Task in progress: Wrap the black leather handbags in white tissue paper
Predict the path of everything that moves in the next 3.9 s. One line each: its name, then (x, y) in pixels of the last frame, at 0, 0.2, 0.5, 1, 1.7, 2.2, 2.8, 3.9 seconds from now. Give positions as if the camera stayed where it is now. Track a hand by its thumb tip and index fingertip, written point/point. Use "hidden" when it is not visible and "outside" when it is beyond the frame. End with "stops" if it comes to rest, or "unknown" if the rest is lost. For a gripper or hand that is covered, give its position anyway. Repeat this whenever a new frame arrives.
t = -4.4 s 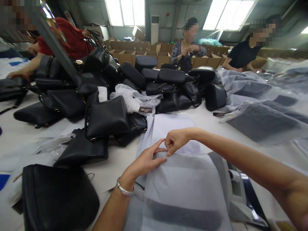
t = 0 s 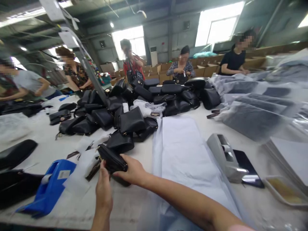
black leather handbag with tag: (115, 164) (118, 161) (154, 140) (188, 154) (184, 154) stops
right hand: (113, 175)/(117, 156) (122, 163)/(121, 155) (174, 148)/(168, 135) (213, 157)/(203, 147) (231, 185)/(216, 176) outside (226, 190)/(225, 172) (281, 193)/(291, 189)

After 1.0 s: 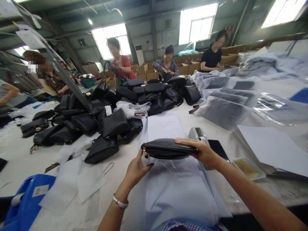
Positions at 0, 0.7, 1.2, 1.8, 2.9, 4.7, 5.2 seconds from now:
white tissue paper sheet: (172, 172) (172, 172) (172, 172) (172, 172) (172, 172) (172, 172) (168, 150)
left hand: (152, 163)/(144, 145) (140, 172)/(146, 161) (161, 230)/(165, 217) (145, 166)/(141, 153) (170, 159)/(168, 146) unknown
right hand: (185, 150)/(176, 142) (202, 173)/(190, 167) (206, 222)/(199, 214) (198, 178)/(198, 162) (243, 171)/(250, 167) unknown

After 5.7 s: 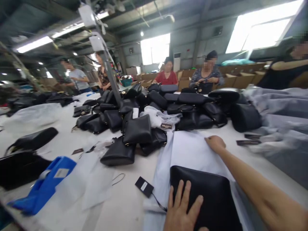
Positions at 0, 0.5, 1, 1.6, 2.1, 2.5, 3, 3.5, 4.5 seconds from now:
white tissue paper sheet: (195, 164) (197, 169) (197, 169) (198, 168) (201, 165) (201, 164) (201, 163) (207, 206) (203, 181)
left hand: outside/(203, 198) (205, 222)/(200, 197) (207, 223)/(200, 197) (207, 221)/(200, 197) (191, 200)/(193, 179) (190, 142)/(175, 123) (191, 162)/(188, 157) (173, 194)/(179, 199) (183, 171)/(180, 158)
right hand: (207, 138)/(210, 138) (207, 135)/(208, 135) (206, 133)/(208, 135) (210, 131)/(209, 131) (220, 131)/(216, 129) (254, 160)/(242, 156) (259, 180)/(252, 168) outside/(290, 220) (252, 184)/(251, 157)

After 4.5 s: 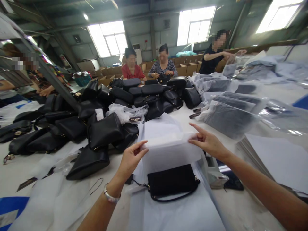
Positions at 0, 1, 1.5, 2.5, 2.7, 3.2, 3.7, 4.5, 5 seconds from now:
white tissue paper sheet: (171, 153) (167, 137) (168, 140) (171, 167) (170, 171) (174, 176) outside (178, 213) (175, 195)
left hand: (148, 150)/(147, 142) (146, 133)/(144, 129) (143, 140)/(144, 138) (150, 181)/(155, 178) (163, 183)/(167, 171) (171, 191)/(174, 176) (173, 194)/(175, 178) (151, 180)/(163, 172) (159, 170)/(161, 161)
right hand: (190, 141)/(189, 124) (185, 124)/(185, 123) (191, 131)/(191, 131) (184, 175)/(174, 171) (184, 176)/(175, 174) outside/(202, 222) outside (186, 169)/(188, 169) (203, 158)/(190, 158)

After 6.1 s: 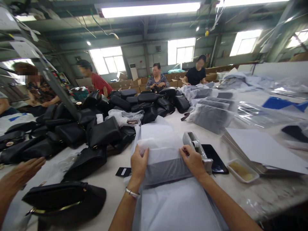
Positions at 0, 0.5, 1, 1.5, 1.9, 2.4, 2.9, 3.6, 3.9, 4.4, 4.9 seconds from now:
piece of clear tape: hidden hidden hidden hidden (203, 153) (209, 165) (214, 161) (165, 136) (166, 137) (168, 138) (169, 141)
left hand: (147, 148)/(141, 142) (170, 161)/(174, 155) (171, 159)/(171, 146) (170, 159)/(168, 141) (168, 158)/(167, 141) (168, 158)/(167, 141) (168, 158)/(167, 141) (171, 160)/(168, 141) (172, 160)/(168, 141) (173, 164)/(170, 143) (173, 166)/(170, 145)
right hand: (181, 150)/(182, 151) (181, 149)/(182, 150) (171, 147)/(169, 138) (202, 143)/(202, 142) (203, 152)/(203, 156) (214, 164)/(211, 167) (216, 159)/(216, 161) (167, 136)/(170, 137) (168, 136)/(169, 139) (169, 137)/(169, 141) (171, 141)/(171, 143)

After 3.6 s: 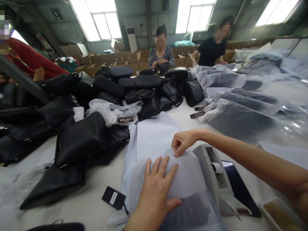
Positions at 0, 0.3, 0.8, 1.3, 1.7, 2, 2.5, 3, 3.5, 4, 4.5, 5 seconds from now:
piece of clear tape: (174, 155) (174, 156) (177, 158) (178, 161) (177, 160) (174, 161) hidden hidden hidden hidden hidden hidden
piece of clear tape: hidden hidden hidden hidden hidden hidden hidden (241, 203) (244, 228) (254, 223) (160, 173) (147, 167)
left hand: (183, 203)/(178, 166) (184, 203)/(178, 166) (184, 209)/(181, 170) (184, 211)/(182, 175) (185, 211)/(182, 175) (185, 213)/(183, 177) (183, 208)/(181, 174) (180, 207)/(180, 175) (178, 204)/(178, 172) (158, 172)/(163, 159) (145, 163)/(150, 159) (139, 164)/(142, 153)
right hand: (178, 159)/(181, 156) (179, 158)/(178, 156) (180, 160)/(178, 159) (182, 164)/(180, 161) (179, 163)/(178, 161) (176, 164)/(177, 163) (219, 163)/(217, 160) (246, 206)/(241, 202) outside outside/(259, 225) (165, 179)/(168, 176) (148, 170)/(153, 167)

